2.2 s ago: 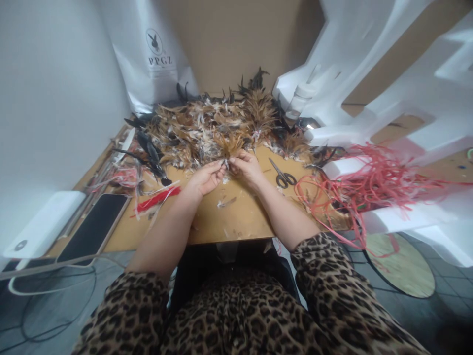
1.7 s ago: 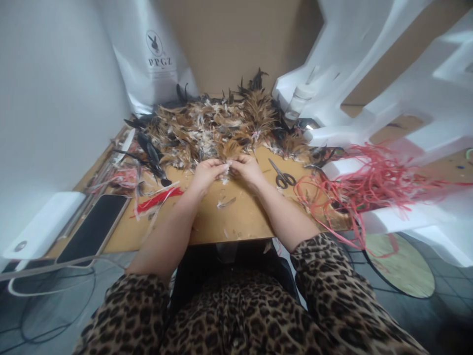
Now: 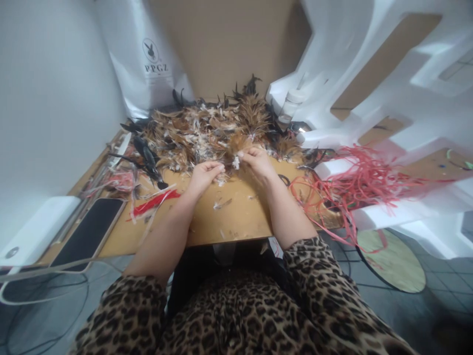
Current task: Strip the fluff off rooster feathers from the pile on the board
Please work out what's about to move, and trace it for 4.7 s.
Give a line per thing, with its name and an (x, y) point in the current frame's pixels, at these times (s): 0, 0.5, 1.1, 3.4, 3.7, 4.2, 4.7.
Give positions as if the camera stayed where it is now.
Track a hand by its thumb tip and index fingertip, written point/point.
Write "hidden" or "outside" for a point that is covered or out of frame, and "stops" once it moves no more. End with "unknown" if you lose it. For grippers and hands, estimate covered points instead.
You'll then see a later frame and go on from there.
brown feather bundle: (237, 148) (278, 141) (277, 143) hidden hidden hidden hidden
tangle of pink and white string scraps: (120, 182) (120, 182) (120, 182) (102, 186) (109, 165) (156, 169) (213, 174)
right hand: (238, 154)/(242, 159) (275, 145)/(274, 149) (277, 147)/(273, 149) (123, 183)/(117, 183) (107, 155)/(108, 157) unknown

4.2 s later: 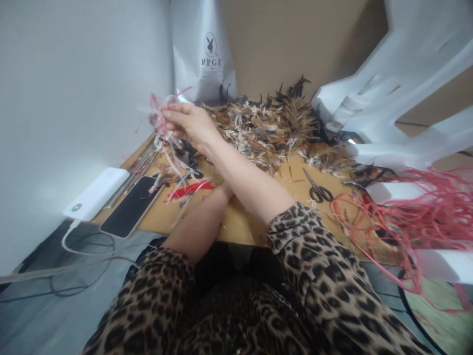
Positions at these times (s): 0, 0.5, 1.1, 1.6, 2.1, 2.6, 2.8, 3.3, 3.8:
tangle of pink and white string scraps: (202, 156) (264, 172) (269, 204) stops

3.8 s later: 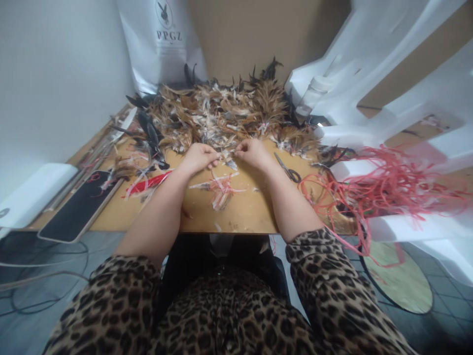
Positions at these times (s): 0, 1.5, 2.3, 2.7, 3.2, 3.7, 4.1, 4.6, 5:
small bunch of downy grey-brown feathers: hidden (222, 145) (223, 148) (220, 143) (215, 138) (221, 144) stops
left hand: (224, 155)/(220, 160) (225, 150)/(224, 152) (223, 150)/(225, 152) (219, 148)/(217, 146) (217, 143)/(214, 143) (222, 150)/(221, 148) stops
right hand: (238, 153)/(237, 154) (227, 141)/(229, 144) (226, 144)/(227, 141) (227, 141)/(227, 141) (227, 166)/(228, 167) (232, 136)/(233, 141) (228, 137)/(229, 141) (224, 142)/(228, 147) (225, 144)/(229, 150)

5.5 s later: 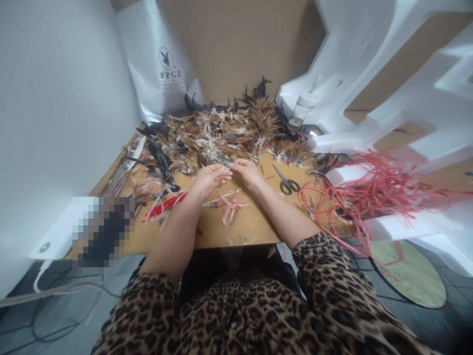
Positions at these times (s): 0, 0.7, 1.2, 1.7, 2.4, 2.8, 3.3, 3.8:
small bunch of downy grey-brown feathers: (228, 164) (222, 161) (213, 156) (220, 160) (221, 162) (224, 163) stops
left hand: (227, 169)/(228, 169) (222, 167)/(222, 167) (210, 160)/(208, 161) (218, 167)/(218, 166) (222, 168)/(220, 168) (226, 170)/(222, 170) (223, 169)/(222, 170) (226, 172)/(226, 171)
right hand: (229, 165)/(233, 168) (228, 163)/(229, 165) (229, 175)/(225, 173) (228, 163)/(226, 163) (233, 161)/(230, 156) (229, 161)/(231, 170) (232, 161)/(236, 166) (228, 165)/(231, 170)

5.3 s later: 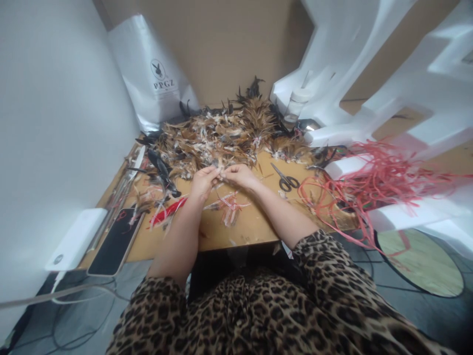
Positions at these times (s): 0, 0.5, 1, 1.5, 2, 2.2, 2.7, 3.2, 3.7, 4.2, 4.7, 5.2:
small bunch of downy grey-brown feathers: (220, 167) (224, 166) (222, 167) (222, 168) (220, 167) (219, 166) (211, 161) (218, 165) (223, 165) (222, 167) (222, 165) (218, 163)
left hand: (221, 170)/(219, 173) (224, 173)/(224, 172) (225, 174)/(225, 174) (226, 175)/(226, 174) (223, 173)/(224, 172) (220, 171)/(220, 170) (211, 166)/(211, 166) (220, 170)/(219, 170) (222, 172)/(222, 172) (226, 172)/(224, 174) (222, 171)/(221, 172) (219, 169)/(218, 170)
right hand: (220, 176)/(224, 177) (225, 168)/(226, 170) (224, 168)/(227, 172) (224, 168)/(226, 171) (222, 176)/(220, 165) (224, 173)/(224, 163) (228, 179)/(229, 181) (229, 169)/(231, 169) (225, 170)/(226, 170) (224, 167)/(228, 170) (229, 169)/(230, 171) (237, 182)/(237, 180)

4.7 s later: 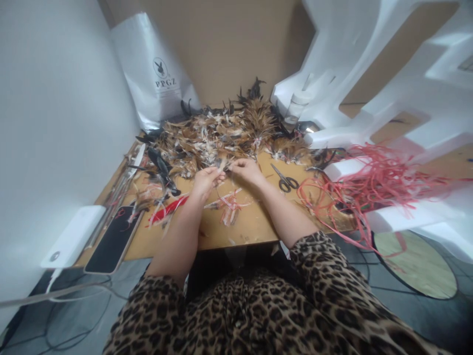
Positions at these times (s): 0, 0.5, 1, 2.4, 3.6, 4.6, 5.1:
small bunch of downy grey-brown feathers: (222, 165) (219, 163) (222, 164) (225, 167) (199, 155) (216, 162) (212, 160)
single slender brown feather: hidden hidden hidden hidden (219, 169) (229, 150) (228, 151)
left hand: (223, 170)/(221, 171) (220, 168)/(218, 169) (223, 170)/(222, 170) (227, 172)/(227, 172) (201, 160)/(199, 161) (217, 170)/(217, 169) (212, 167)/(211, 167)
right hand: (229, 168)/(230, 171) (237, 181)/(237, 180) (231, 165)/(232, 166) (225, 166)/(228, 169) (221, 171)/(220, 173) (234, 154)/(233, 155) (232, 154)/(232, 154)

